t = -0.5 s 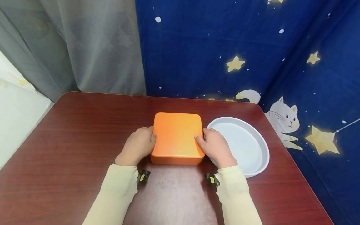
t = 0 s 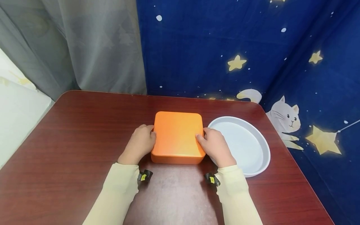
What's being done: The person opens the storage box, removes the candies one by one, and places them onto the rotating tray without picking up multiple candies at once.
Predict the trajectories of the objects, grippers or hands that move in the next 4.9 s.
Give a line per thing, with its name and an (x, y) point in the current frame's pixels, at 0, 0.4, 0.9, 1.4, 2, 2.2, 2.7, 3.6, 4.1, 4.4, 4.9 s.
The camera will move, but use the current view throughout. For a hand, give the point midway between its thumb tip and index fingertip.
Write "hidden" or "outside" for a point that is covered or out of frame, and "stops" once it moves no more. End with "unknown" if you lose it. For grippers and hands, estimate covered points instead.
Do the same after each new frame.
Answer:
orange box lid: (178, 134) (179, 134) (180, 134) (180, 133) (182, 128) (184, 124) (185, 118) (187, 109) (184, 116) (183, 117) (181, 118)
left hand: (151, 128) (152, 130) (153, 130) (153, 128) (153, 123) (153, 120) (152, 116) (151, 111) (148, 109) (147, 112) (149, 114)
right hand: (196, 135) (197, 135) (198, 134) (199, 132) (202, 125) (205, 122) (209, 115) (212, 115) (214, 114) (212, 113) (209, 114)

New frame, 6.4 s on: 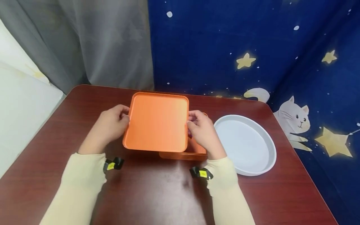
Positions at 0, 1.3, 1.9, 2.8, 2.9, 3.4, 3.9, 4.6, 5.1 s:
orange box lid: (157, 122) (118, 134) (120, 134) (117, 127) stops
orange storage box: (184, 138) (184, 138) (184, 138) (184, 138) (184, 138) (183, 128) (183, 128) (184, 134) (184, 139)
left hand: (124, 114) (90, 128) unknown
right hand: (183, 118) (140, 128) (134, 129) (174, 106) (179, 105) (194, 105) (193, 108) (190, 110) (186, 112)

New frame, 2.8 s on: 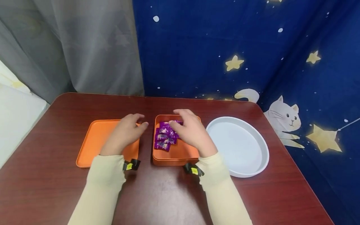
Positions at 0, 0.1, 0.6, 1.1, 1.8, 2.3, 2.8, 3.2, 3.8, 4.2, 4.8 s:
orange storage box: (178, 140) (178, 140) (179, 140) (179, 140) (181, 146) (181, 150) stops
left hand: (141, 120) (145, 121) (154, 122) (153, 124) (154, 131) (155, 134) (155, 130) stops
right hand: (168, 117) (173, 115) (188, 114) (187, 117) (184, 119) (180, 121) (176, 128) (170, 134) (163, 140) (160, 144) (157, 150)

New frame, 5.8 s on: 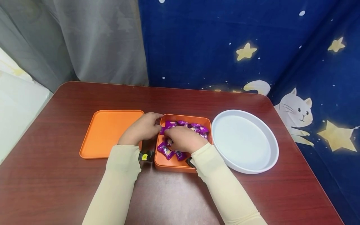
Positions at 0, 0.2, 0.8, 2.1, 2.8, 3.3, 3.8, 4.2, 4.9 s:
purple wrapped candy: (169, 142) (170, 141) (174, 135) (195, 125) (220, 119) (228, 122) (230, 125) (228, 127) (228, 129)
right hand: (164, 145) (165, 143) (169, 138) (191, 126) (213, 120) (223, 124) (226, 127) (224, 129) (226, 125)

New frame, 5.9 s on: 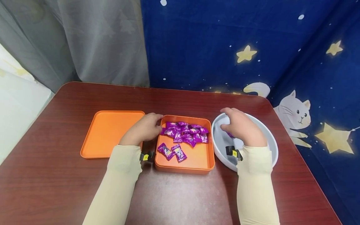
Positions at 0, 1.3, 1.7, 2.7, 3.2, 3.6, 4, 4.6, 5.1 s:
purple wrapped candy: (179, 153) (179, 153) (179, 153) (180, 151) (179, 149) (178, 146) (177, 143) (178, 138) (184, 134)
right hand: (217, 120) (175, 135) (170, 141) (171, 149) (169, 146) (170, 147) (169, 144) (172, 142) (178, 134)

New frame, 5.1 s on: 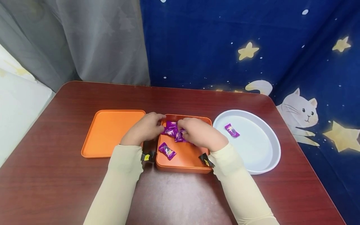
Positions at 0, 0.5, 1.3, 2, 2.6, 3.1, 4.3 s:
purple wrapped candy: (184, 133) (196, 125) (230, 117) (227, 130) (224, 136) stops
right hand: (178, 133) (189, 126) (222, 120) (221, 129) (222, 129) (222, 127) (183, 130)

